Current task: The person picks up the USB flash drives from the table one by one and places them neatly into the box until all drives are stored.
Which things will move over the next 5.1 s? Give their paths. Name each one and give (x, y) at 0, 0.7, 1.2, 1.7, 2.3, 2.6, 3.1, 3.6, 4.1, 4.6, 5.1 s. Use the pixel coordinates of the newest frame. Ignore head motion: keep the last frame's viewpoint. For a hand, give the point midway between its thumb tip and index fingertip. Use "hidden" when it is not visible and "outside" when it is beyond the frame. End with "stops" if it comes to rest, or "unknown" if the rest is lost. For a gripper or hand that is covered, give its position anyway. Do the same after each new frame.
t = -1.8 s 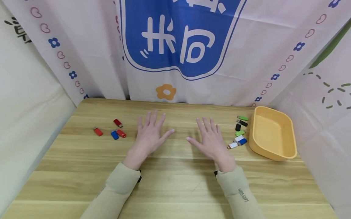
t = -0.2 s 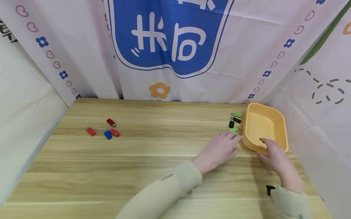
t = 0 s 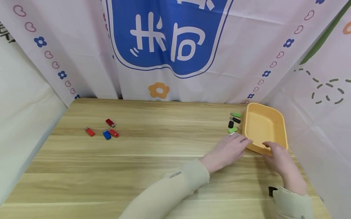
yellow plastic box: (265, 128) (265, 128) (265, 125) (253, 113) (225, 110) (211, 112) (194, 114) (182, 118) (178, 119) (175, 120) (175, 120)
left hand: (243, 145) (249, 146) (246, 141) (234, 133) (211, 131) (200, 134) (184, 136) (172, 140) (166, 142) (163, 144) (160, 140)
right hand: (258, 149) (261, 151) (259, 147) (247, 138) (223, 135) (210, 136) (194, 136) (183, 140) (182, 142) (180, 143) (180, 143)

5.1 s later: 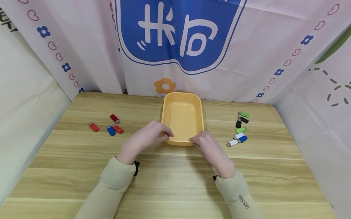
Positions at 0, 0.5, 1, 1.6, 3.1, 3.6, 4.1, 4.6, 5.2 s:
bright red USB drive: (118, 130) (118, 130) (118, 130) (118, 130) (129, 124) (145, 114) (155, 113) (167, 114) (174, 107)
left hand: (166, 139) (153, 125) (128, 126) (120, 128) (128, 125) (144, 116) (152, 112) (164, 113) (172, 107)

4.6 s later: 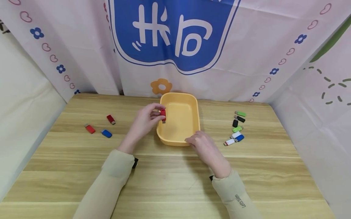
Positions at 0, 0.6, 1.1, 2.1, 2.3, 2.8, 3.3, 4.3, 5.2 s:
bright red USB drive: (163, 114) (171, 107) (172, 109) hidden hidden hidden hidden (168, 109) (168, 109)
left hand: (161, 113) (168, 108) (170, 108) (167, 105) (166, 108) (164, 111) (164, 111) (166, 100) (146, 108)

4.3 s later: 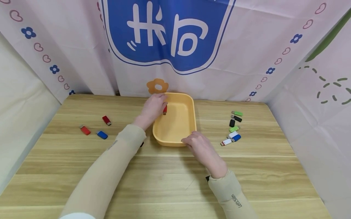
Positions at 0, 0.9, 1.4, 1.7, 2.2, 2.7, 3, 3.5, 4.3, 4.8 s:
dark red USB drive: (106, 120) (106, 120) hidden hidden hidden (109, 118) (114, 118) (131, 110) (147, 106) (150, 106)
left hand: (163, 101) (142, 108) (118, 108) (108, 111) (102, 120) (104, 120) (111, 120) (130, 110) (145, 106) (150, 106)

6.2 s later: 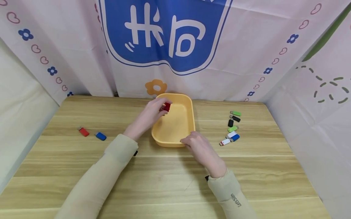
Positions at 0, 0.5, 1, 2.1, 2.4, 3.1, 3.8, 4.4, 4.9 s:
left hand: (165, 108) (168, 107) (167, 110) (163, 107) (164, 107) (163, 109) (164, 107) (161, 102) (161, 109)

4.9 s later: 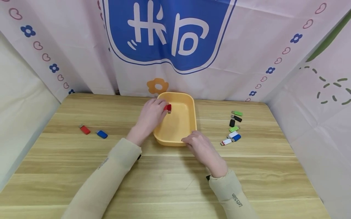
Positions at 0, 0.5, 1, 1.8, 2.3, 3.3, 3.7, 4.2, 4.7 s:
blue USB drive: (102, 134) (102, 134) (102, 134) (102, 134) (102, 134) (104, 135) (105, 134) (109, 133) (116, 125)
left hand: (163, 107) (157, 114) (144, 114) (114, 120) (103, 133) (101, 135) (102, 135) (105, 134) (115, 124)

